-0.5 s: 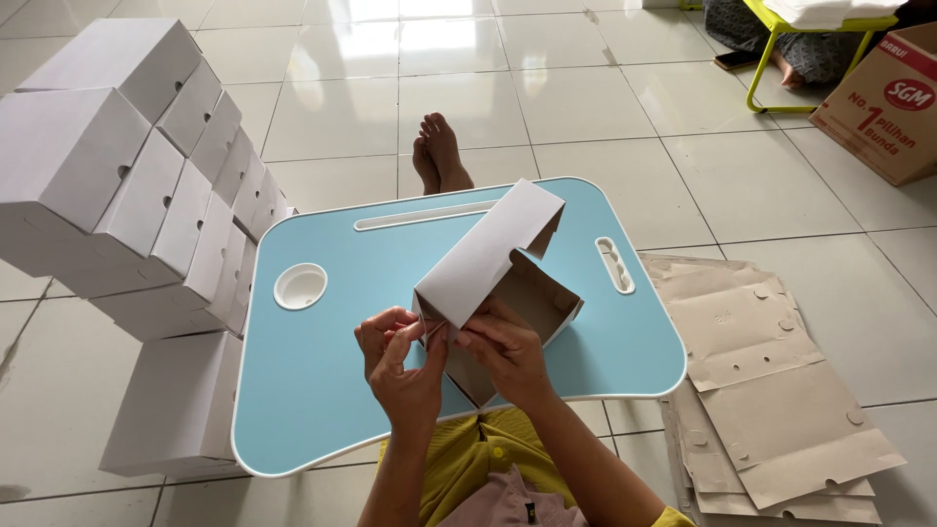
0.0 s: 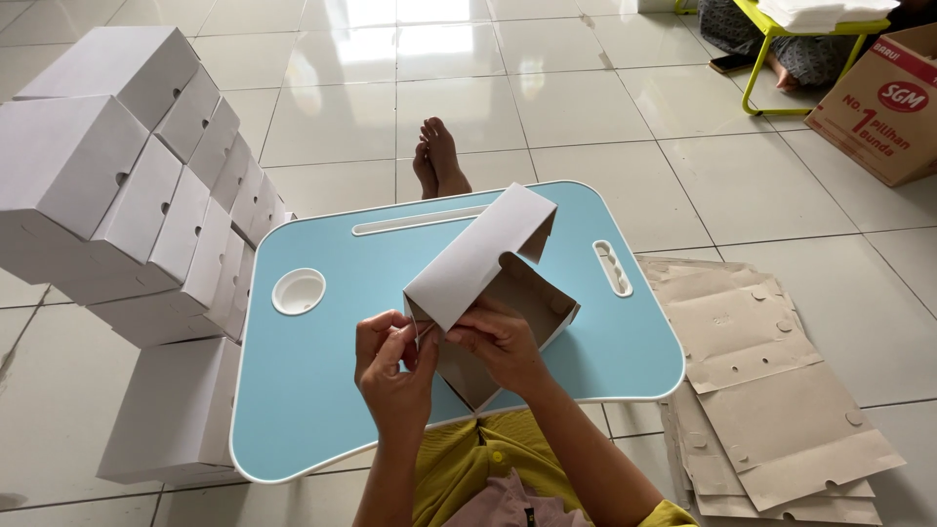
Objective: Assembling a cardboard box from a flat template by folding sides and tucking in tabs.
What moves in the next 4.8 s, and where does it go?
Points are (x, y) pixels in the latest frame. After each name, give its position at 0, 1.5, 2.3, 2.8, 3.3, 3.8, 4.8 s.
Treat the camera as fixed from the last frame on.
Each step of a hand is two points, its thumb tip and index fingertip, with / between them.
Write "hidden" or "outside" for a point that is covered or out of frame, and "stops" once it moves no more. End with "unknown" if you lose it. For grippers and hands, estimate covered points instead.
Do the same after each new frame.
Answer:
white cardboard box: (490, 290) (479, 318) (467, 311) (469, 312) (470, 327) (493, 318) (463, 320)
left hand: (435, 338)/(426, 327) (403, 303)/(397, 262) (395, 302)/(390, 271) (381, 297)/(388, 289) (366, 323)/(396, 281) (483, 324)/(482, 269) (411, 348)/(387, 308)
right hand: (450, 340)/(445, 326) (571, 302)/(575, 276) (536, 275)/(532, 273) (539, 268)/(523, 256) (555, 285)/(517, 259) (503, 285)/(500, 247) (524, 311)/(513, 279)

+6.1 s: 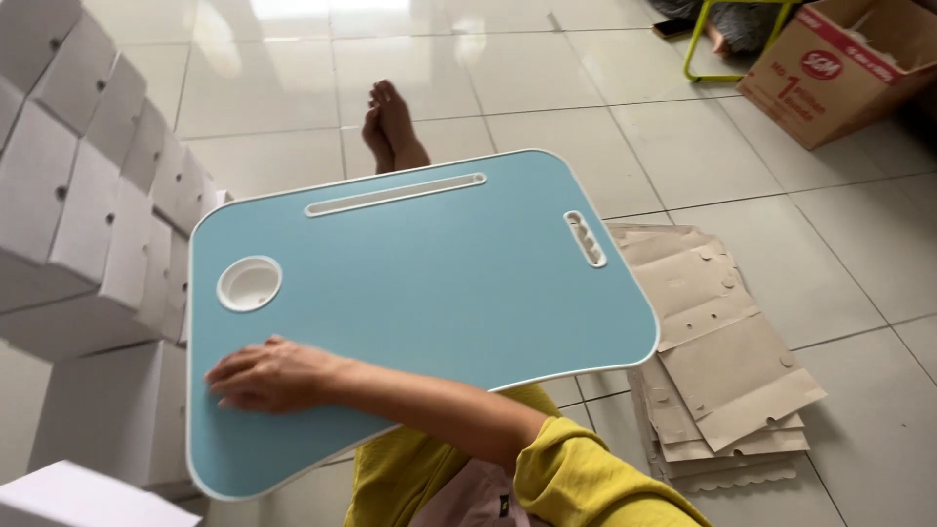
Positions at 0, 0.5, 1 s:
right hand: (227, 394)/(210, 384) (227, 361)/(197, 351) (243, 354)/(217, 345)

